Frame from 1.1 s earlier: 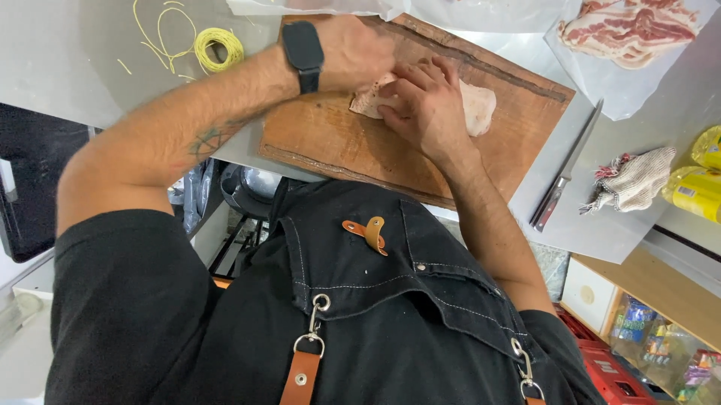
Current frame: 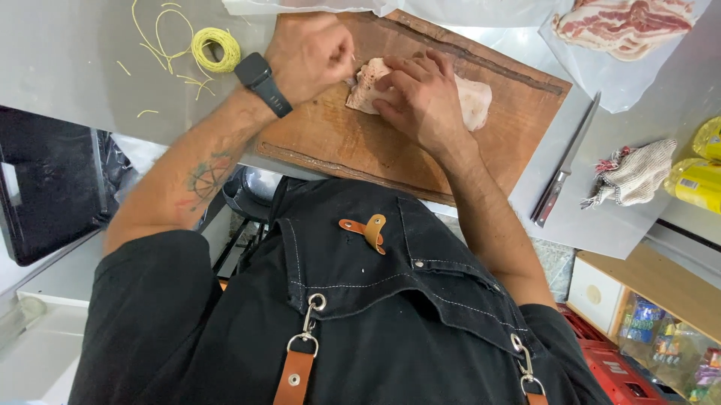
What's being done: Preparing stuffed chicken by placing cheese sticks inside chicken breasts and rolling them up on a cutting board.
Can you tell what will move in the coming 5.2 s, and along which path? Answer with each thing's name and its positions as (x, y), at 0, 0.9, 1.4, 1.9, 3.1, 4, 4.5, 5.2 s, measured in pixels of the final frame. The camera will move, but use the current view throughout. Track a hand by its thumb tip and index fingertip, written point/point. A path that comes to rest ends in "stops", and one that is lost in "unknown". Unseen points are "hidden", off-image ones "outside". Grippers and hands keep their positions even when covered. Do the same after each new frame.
rolled raw chicken breast: (419, 96) (422, 95) (410, 104) (388, 107) (421, 107) stops
left hand: (343, 49)/(344, 56) (346, 69)/(346, 73) (303, 98)/(306, 111) (144, 213)/(128, 207) (373, 80)/(371, 82) (370, 77)/(363, 82) (370, 85)/(369, 74) (326, 68)/(328, 75)
right hand: (379, 101)/(385, 87) (381, 101)/(386, 86) (365, 91)/(348, 69) (397, 88)/(403, 64) (379, 110)/(385, 74) (383, 111)/(385, 77) stops

